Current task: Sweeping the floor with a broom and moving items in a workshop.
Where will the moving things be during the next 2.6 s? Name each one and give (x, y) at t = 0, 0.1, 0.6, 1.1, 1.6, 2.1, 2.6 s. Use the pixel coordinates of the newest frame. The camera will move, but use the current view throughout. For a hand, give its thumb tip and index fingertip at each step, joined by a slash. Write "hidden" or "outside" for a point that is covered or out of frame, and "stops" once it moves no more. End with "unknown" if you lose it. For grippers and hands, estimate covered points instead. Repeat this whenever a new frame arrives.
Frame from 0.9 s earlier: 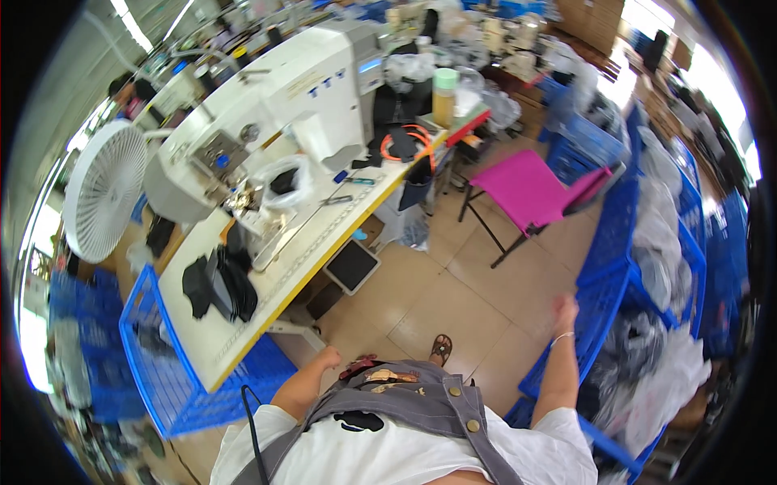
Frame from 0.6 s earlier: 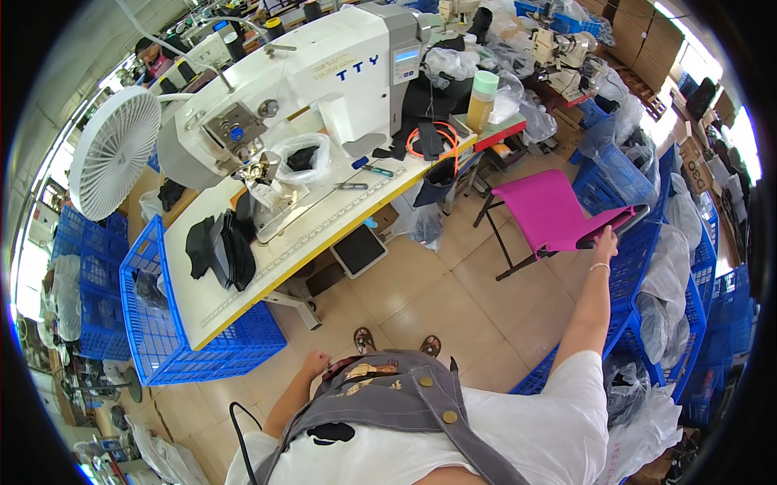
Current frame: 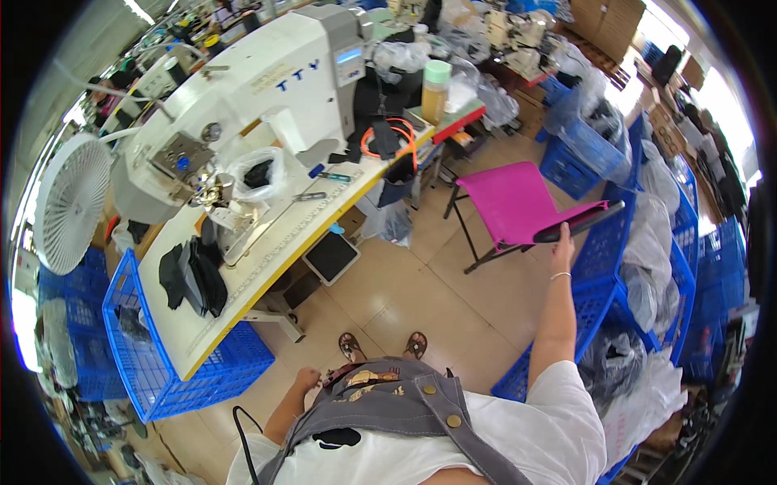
pink folding chair: (522, 211) (520, 223) (509, 299) (513, 346) (500, 340) (462, 316) (453, 293)
left hand: (320, 373)/(320, 377) (329, 352)/(328, 354) (405, 318)/(404, 319) (527, 440)/(563, 397) unknown
right hand: (567, 224)/(562, 232) (549, 240)/(544, 248) (503, 372)/(495, 377) (521, 439)/(521, 440) (549, 402)/(546, 405) (477, 393)/(474, 396) (460, 391)/(451, 384)

